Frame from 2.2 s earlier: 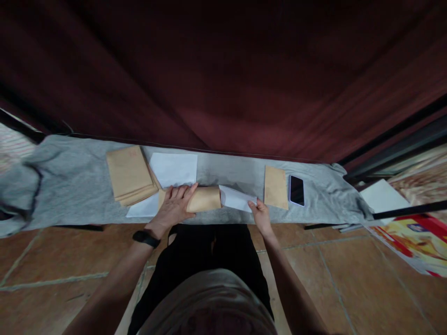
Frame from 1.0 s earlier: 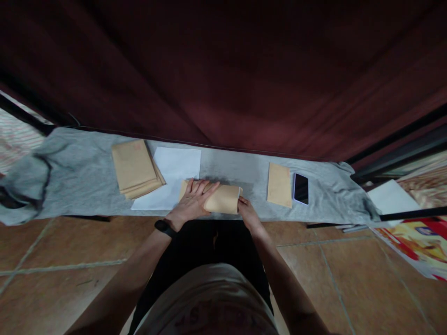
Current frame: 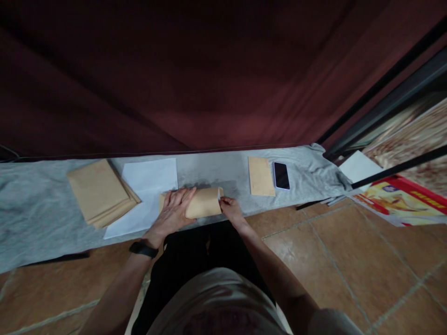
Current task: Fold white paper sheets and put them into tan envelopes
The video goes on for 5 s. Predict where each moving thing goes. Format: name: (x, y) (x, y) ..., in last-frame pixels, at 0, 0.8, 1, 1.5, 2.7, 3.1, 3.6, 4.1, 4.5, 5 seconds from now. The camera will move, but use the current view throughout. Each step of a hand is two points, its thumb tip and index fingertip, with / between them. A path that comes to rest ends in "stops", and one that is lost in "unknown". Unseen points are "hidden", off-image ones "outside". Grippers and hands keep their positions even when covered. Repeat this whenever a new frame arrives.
tan envelope: (195, 203) (195, 201) (200, 195) (206, 184) stops
left hand: (194, 217)/(194, 189) (196, 214)/(197, 187) (199, 211)/(196, 186) (217, 202)/(214, 202) (199, 199)/(198, 191) (214, 177)/(214, 167) (216, 175)/(218, 166) (218, 192)/(222, 182) (219, 207)/(222, 194) (216, 214)/(219, 200)

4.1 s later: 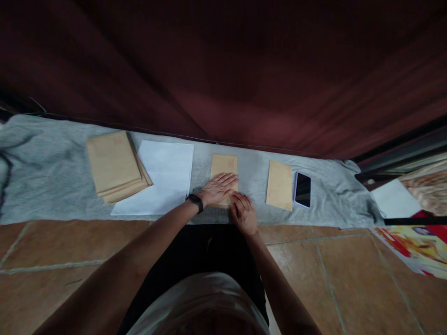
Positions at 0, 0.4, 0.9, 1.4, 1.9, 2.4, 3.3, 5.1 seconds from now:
tan envelope: (223, 180) (223, 179) (224, 180) (225, 180) (225, 178) (225, 177) (224, 179) (233, 182)
left hand: (232, 192)/(238, 182) (230, 208)/(235, 195) (225, 216)/(231, 201) (216, 218)/(221, 204) (214, 206)/(217, 203) (212, 209)/(219, 202) (228, 219)/(232, 204) (220, 213)/(232, 203)
right hand: (233, 206)/(229, 197) (234, 206)/(230, 197) (235, 206)/(230, 197) (226, 216)/(226, 200) (234, 205)/(230, 203) (225, 209)/(223, 200) (233, 215)/(231, 202) (227, 202)/(220, 204)

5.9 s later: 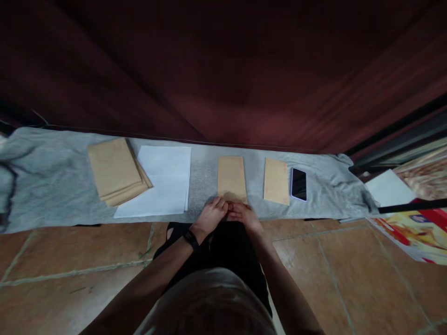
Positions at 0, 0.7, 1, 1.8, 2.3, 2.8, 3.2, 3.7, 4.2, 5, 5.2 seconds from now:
left hand: (222, 209)/(225, 210) (241, 187)/(246, 180) (240, 170)/(242, 161) (237, 201)/(244, 191) (236, 222)/(239, 204) (231, 224)/(237, 210) stops
right hand: (235, 201)/(229, 205) (234, 209)/(234, 196) (235, 209)/(235, 195) (241, 208)/(239, 198) (239, 206)/(236, 195) (229, 201)/(222, 193) (230, 187)/(224, 179) (227, 192)/(221, 184) (227, 178)/(223, 169) (237, 192)/(236, 180) (238, 201)/(236, 190)

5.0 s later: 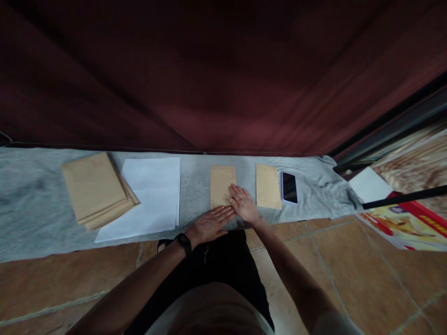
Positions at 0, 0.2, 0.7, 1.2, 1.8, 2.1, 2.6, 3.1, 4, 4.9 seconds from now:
tan envelope: (223, 188) (224, 188) (224, 189) (225, 189) (229, 188) (265, 184) (290, 200) (267, 189) (262, 189) (263, 184)
tan envelope: (268, 186) (268, 186) (268, 186) (268, 186) (268, 186) (267, 186) (266, 185) (251, 187) (248, 185) (250, 181)
left hand: (227, 232)/(235, 215) (227, 232)/(233, 216) (225, 231)/(230, 216) (218, 231)/(222, 216) (216, 229)/(218, 212) (229, 208)/(232, 206) (260, 200)/(257, 206) (250, 208)/(251, 213) (253, 204)/(254, 209) (256, 201)/(257, 202)
right hand: (231, 200)/(229, 189) (232, 210)/(230, 199) (236, 222)/(232, 209) (240, 215)/(240, 208) (244, 204)/(247, 205) (275, 210)/(279, 210) (299, 228)/(302, 229) (283, 211)/(284, 210) (275, 209)/(278, 210) (276, 201)/(280, 205)

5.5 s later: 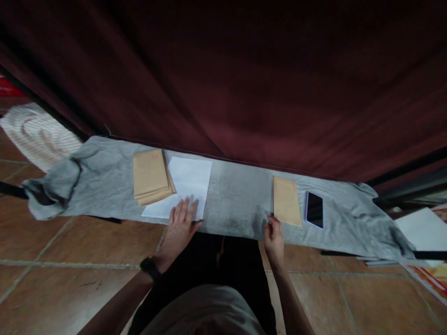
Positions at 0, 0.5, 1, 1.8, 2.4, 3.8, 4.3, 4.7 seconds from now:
white paper sheet: (184, 188) (183, 186) (184, 188) (183, 189) (227, 205) (241, 194) stops
left hand: (199, 221)/(195, 205) (186, 218)/(191, 213) (180, 212)/(181, 215) (181, 210)/(179, 213) (241, 242)/(241, 243) (224, 220)/(235, 211) (240, 213)/(243, 201) (233, 206)/(230, 192)
right hand: (267, 226)/(266, 218) (248, 223)/(246, 214) stops

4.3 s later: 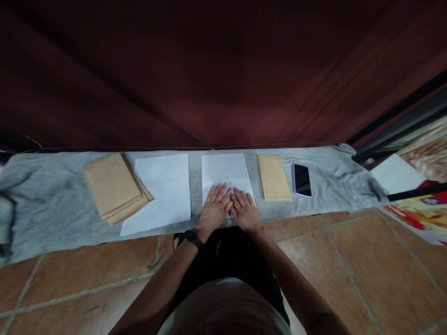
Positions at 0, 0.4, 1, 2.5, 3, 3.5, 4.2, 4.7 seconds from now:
left hand: (229, 204)/(230, 191) (221, 198)/(214, 184) (222, 207)/(216, 190) (222, 207)/(215, 192) (222, 207)/(215, 193) (222, 197)/(221, 184) (226, 198)/(228, 185) (221, 187)/(221, 174)
right hand: (230, 208)/(229, 195) (238, 205)/(238, 191) (240, 203)/(242, 190) (245, 205)/(239, 193) (244, 205)/(239, 193) (240, 190)/(234, 183) (227, 182)/(224, 172) (228, 172)/(229, 162)

